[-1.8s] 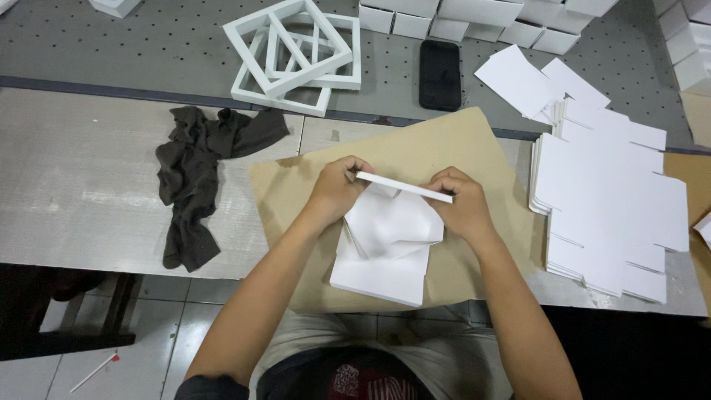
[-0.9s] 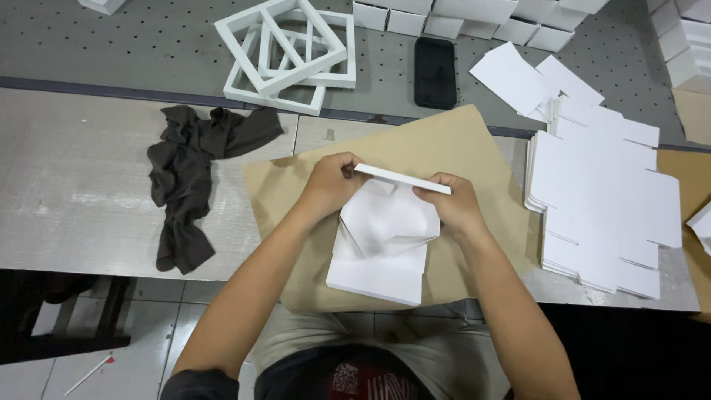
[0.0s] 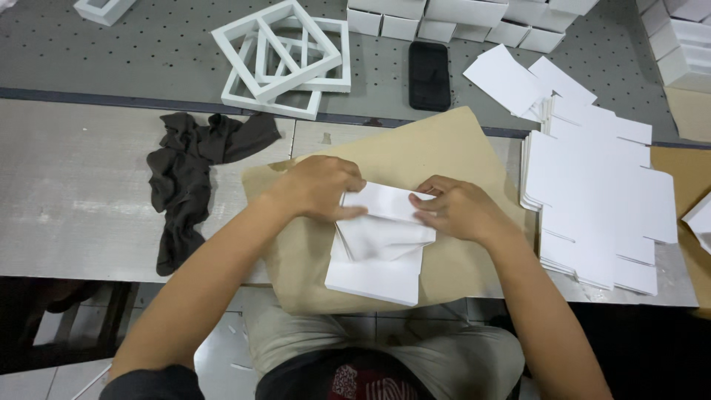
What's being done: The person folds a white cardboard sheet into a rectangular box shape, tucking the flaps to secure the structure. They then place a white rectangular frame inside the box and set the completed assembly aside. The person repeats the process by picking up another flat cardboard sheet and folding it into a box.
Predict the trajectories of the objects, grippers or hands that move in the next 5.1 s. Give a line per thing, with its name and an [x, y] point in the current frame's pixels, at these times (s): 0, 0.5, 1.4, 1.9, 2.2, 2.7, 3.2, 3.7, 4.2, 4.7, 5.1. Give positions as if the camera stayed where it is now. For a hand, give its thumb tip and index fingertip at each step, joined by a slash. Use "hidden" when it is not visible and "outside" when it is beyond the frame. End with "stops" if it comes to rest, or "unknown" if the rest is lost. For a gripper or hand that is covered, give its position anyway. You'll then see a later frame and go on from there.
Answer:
white cardboard box: [380, 239] [382, 241] [401, 231] [401, 247] [399, 249] [396, 249] [386, 238] [385, 227] [375, 219] [376, 217] [375, 223]
left hand: [365, 213]/[352, 199] [355, 182]/[359, 187] [375, 192]/[373, 196] [373, 203]/[369, 211] [372, 201]/[368, 211] [367, 204]/[367, 209] [344, 197]/[346, 204] [355, 195]/[352, 184] [348, 197]/[345, 168] [357, 181]/[348, 167] [352, 180]/[351, 166]
right hand: [419, 216]/[415, 208] [430, 199]/[422, 201] [427, 210]/[437, 178] [423, 212]/[422, 169] [434, 209]/[430, 175] [432, 202]/[428, 181] [411, 218]/[420, 167] [419, 185]/[406, 178] [405, 173]/[400, 172] [403, 175]/[400, 170] [402, 179]/[400, 173]

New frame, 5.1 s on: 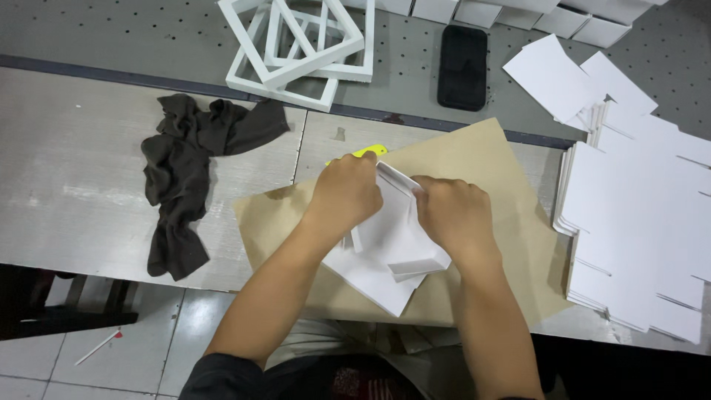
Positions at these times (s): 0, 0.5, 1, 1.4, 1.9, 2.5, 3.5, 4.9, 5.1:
white cardboard box: [387, 238] [388, 243] [397, 200] [370, 66] [499, 91] [428, 198] [408, 223] [411, 241] [411, 250]
brown paper sheet: [402, 237] [402, 237] [402, 237] [402, 237] [398, 245] [397, 221] stops
left hand: [364, 187]/[365, 170] [366, 183]/[379, 165] [340, 153]/[356, 143] [321, 115]/[307, 118] [389, 292]/[379, 234] [365, 229]/[367, 184] [371, 213]/[372, 212] [372, 215]/[375, 208] [365, 218]/[372, 219]
right hand: [421, 193]/[419, 184] [427, 198]/[422, 189] [427, 169]/[453, 133] [446, 158]/[440, 144] [516, 149]/[528, 118] [480, 207]/[473, 198] [440, 220]/[437, 224] [437, 225]/[451, 229] [432, 240]/[448, 243]

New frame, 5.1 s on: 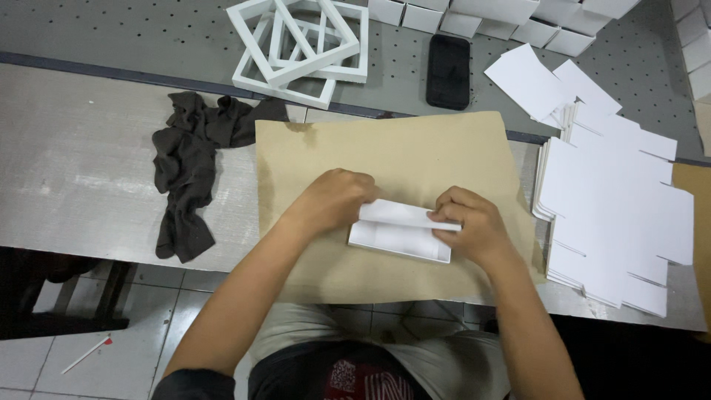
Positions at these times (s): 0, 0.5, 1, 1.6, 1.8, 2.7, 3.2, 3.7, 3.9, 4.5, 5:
white cardboard box: [404, 230] [402, 231] [405, 234] [418, 238] [418, 239] [399, 253] [404, 240] [404, 244] [404, 245] [406, 241] [418, 204]
left hand: [362, 201]/[368, 202] [364, 206]/[375, 193] [375, 198]/[379, 205] [401, 207]/[404, 213] [398, 208]/[400, 219] [365, 207]/[361, 218] [369, 200]/[368, 200] [374, 200]/[374, 196] [374, 198]/[374, 195] [377, 208]/[390, 183] [387, 233]/[390, 172]
right hand: [424, 222]/[438, 223] [440, 227]/[432, 194] [440, 223]/[430, 213] [443, 219]/[445, 186] [446, 213]/[440, 189] [416, 239]/[409, 206] [434, 223]/[426, 205] [433, 224]/[426, 207] [435, 226]/[426, 208] [428, 222]/[418, 207] [501, 116]/[504, 100]

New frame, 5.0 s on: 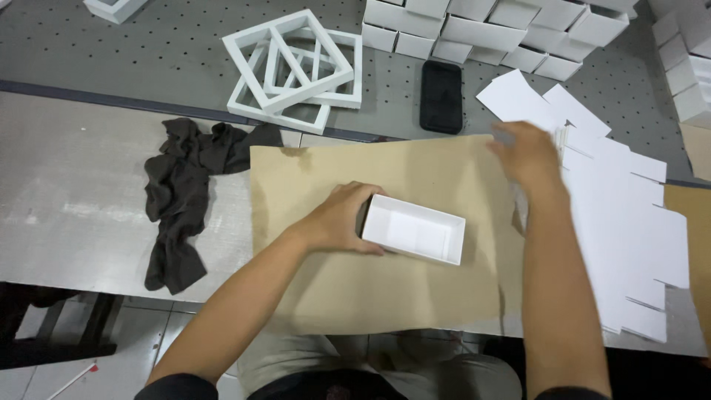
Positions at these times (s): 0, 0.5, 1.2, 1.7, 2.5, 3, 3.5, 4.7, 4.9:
white card insert: [579, 112] [579, 112] [544, 83] [425, 235] [408, 234] stops
left hand: [382, 261]/[384, 197] [379, 257]/[389, 196] [379, 253]/[391, 200] [376, 255]/[387, 197] [374, 258]/[386, 198] [377, 256]/[387, 197] [374, 257]/[387, 194] [370, 254]/[396, 185] [383, 231]/[394, 184]
right hand: [493, 140]/[495, 124] [520, 136]/[538, 112] [556, 114]/[557, 102] [448, 266]/[445, 242] [424, 252]/[422, 243] [411, 258]/[421, 243] [446, 162]/[439, 165] [450, 173]/[454, 185] [449, 172]/[454, 186]

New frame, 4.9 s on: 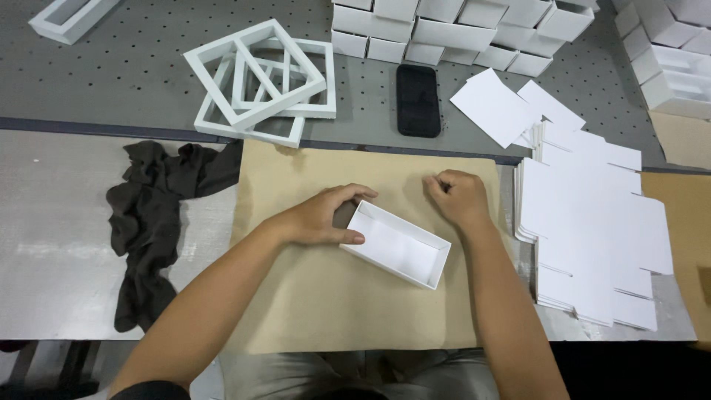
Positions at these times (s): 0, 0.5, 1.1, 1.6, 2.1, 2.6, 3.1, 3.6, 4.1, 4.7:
white card insert: [396, 248] [396, 248] [396, 248] [396, 248] [396, 248] [396, 248] [396, 248] [396, 248] [396, 249] [408, 233]
small white rectangular frame: hidden hidden [560, 141] [531, 131] [398, 244] [392, 243] [392, 245] [393, 243] [396, 245] [407, 240]
left hand: [367, 247]/[376, 196] [371, 240]/[377, 200] [359, 249]/[376, 202] [352, 265]/[373, 202] [348, 265]/[369, 208] [354, 271]/[369, 204] [358, 233]/[373, 204] [369, 220]/[372, 206] [367, 218]/[369, 203] [365, 215]/[373, 201]
right hand: [432, 177]/[438, 191] [434, 174]/[434, 186] [515, 150]/[564, 136] [511, 185]/[571, 132] [422, 289]/[417, 229] [420, 283]/[413, 231] [408, 272]/[405, 247] [408, 271]/[409, 252] [410, 285]/[425, 218] [457, 249]/[453, 218]

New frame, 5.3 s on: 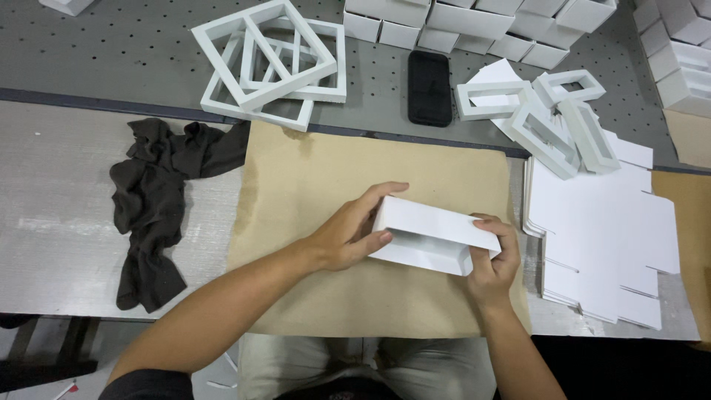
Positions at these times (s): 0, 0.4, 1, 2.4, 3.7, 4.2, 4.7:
white cardboard box: [433, 236] [428, 230] [438, 228] [415, 243] hidden hidden hidden
small white rectangular frame: [428, 251] [424, 231] [435, 229] [417, 241] hidden hidden hidden
left hand: [390, 233]/[405, 192] [382, 195]/[389, 193] [375, 228]/[397, 173] [366, 226]/[392, 180] [389, 228]/[403, 201] stops
right hand: [476, 234]/[478, 226] [471, 296]/[486, 196] [442, 275]/[495, 216] [464, 292]/[462, 270] unknown

